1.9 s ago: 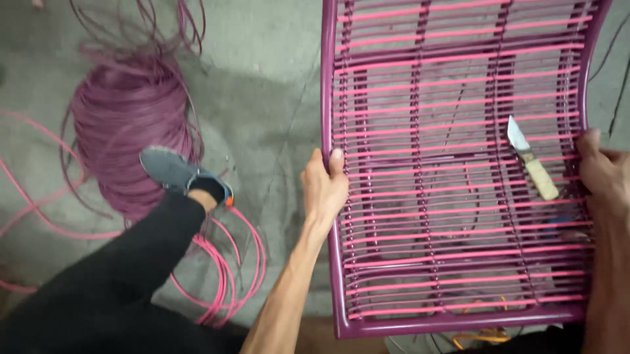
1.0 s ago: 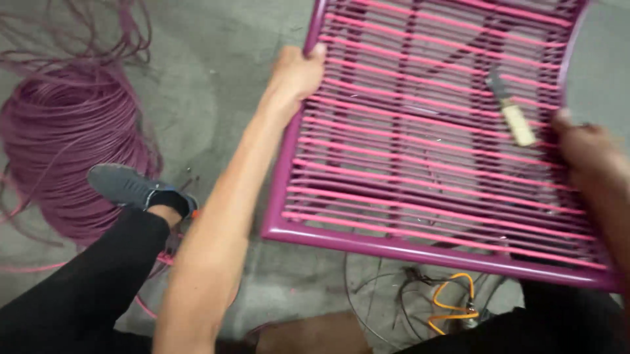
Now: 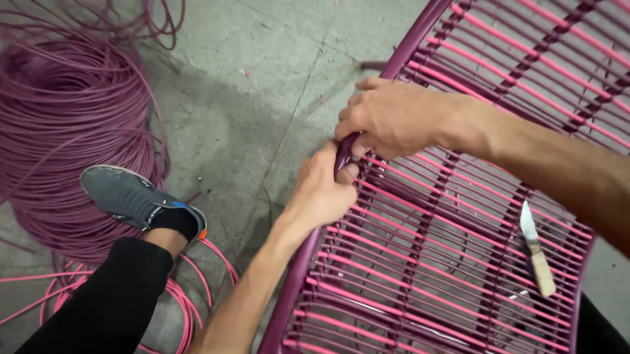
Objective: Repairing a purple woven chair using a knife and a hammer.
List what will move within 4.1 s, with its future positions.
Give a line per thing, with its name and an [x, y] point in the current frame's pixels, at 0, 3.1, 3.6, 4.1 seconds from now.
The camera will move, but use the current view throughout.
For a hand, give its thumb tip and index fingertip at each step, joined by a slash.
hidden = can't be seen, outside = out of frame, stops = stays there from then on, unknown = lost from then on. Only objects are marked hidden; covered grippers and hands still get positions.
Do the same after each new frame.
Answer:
purple and pink woven chair: [472, 187] hidden [529, 191] [529, 191]
right hand: [358, 155]/[338, 140] outside unknown

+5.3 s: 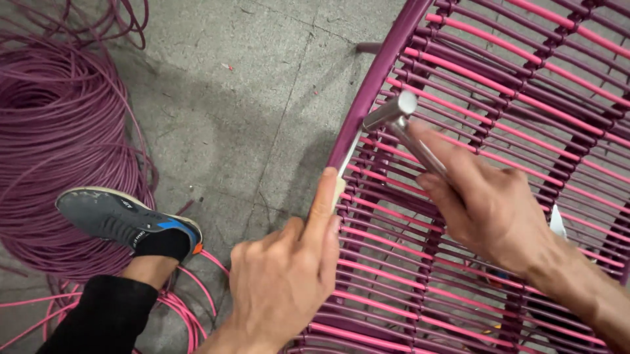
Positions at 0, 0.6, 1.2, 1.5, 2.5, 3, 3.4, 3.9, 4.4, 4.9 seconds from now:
small steel hammer: [418, 148] [439, 138] [429, 128] [433, 134] [406, 136] [393, 135] [391, 133] [381, 170] [364, 171] [491, 158]
awl with pale wooden handle: [340, 185] [321, 182] [333, 176] [340, 178] [318, 168] [316, 157] [302, 150] [293, 155] [299, 146] [321, 142]
left hand: [334, 225]/[327, 169] [310, 213]/[306, 181] [326, 212]/[329, 163] [323, 220]/[328, 163] [317, 201]/[303, 153] [315, 184]/[298, 149] [302, 173]/[302, 168] [310, 168]/[312, 173] [304, 161]/[312, 170] [339, 172]/[316, 158]
right hand: [427, 183]/[428, 123] [439, 176]/[440, 118] [427, 162]/[431, 109] [437, 166]/[430, 116] [428, 169]/[407, 128] [426, 173]/[391, 129] [421, 172]/[388, 130] [409, 212]/[373, 157] [397, 214]/[364, 161] [502, 173]/[492, 144]

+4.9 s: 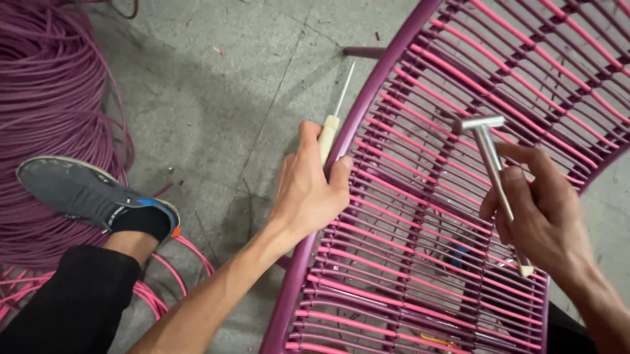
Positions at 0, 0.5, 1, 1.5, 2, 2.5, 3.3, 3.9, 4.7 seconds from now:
small steel hammer: [491, 162] [507, 180] [522, 208] stops
awl with pale wooden handle: [332, 125] [344, 127] [337, 120] [334, 111] [388, 220] [437, 319] [442, 317] [485, 288] [473, 222]
left hand: [347, 158]/[324, 142] [366, 159]/[341, 145] [364, 145]/[340, 139] [335, 125]/[338, 134] [389, 162]/[380, 150] [340, 293]/[347, 212] [350, 286]/[344, 206] [321, 256]/[331, 233] [438, 249]/[505, 217]
right hand: [503, 177]/[494, 149] [488, 192]/[494, 176] [384, 212]/[393, 191] [360, 203]/[369, 188] [473, 179]/[446, 189] [396, 336]/[376, 292] [383, 341]/[376, 301] [467, 304]/[450, 265] [500, 199]/[481, 196]

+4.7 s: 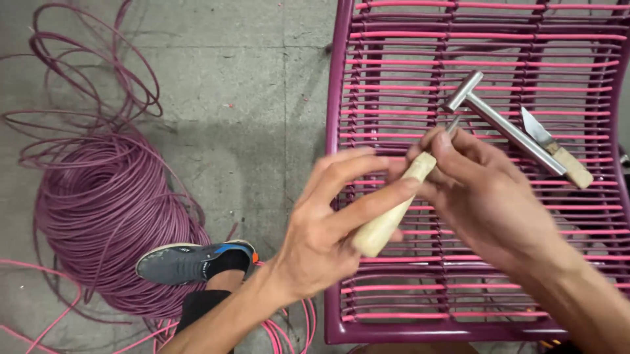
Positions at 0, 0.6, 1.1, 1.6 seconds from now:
small steel hammer: [502, 125] [497, 139] hidden hidden
awl with pale wooden handle: [413, 179] [314, 285] [333, 286] [340, 292]
left hand: [382, 221]/[400, 178] [330, 286]/[329, 274] [350, 281]/[350, 267] [363, 288]/[352, 269]
right hand: [447, 140]/[430, 144] [493, 162]/[514, 135] outside outside

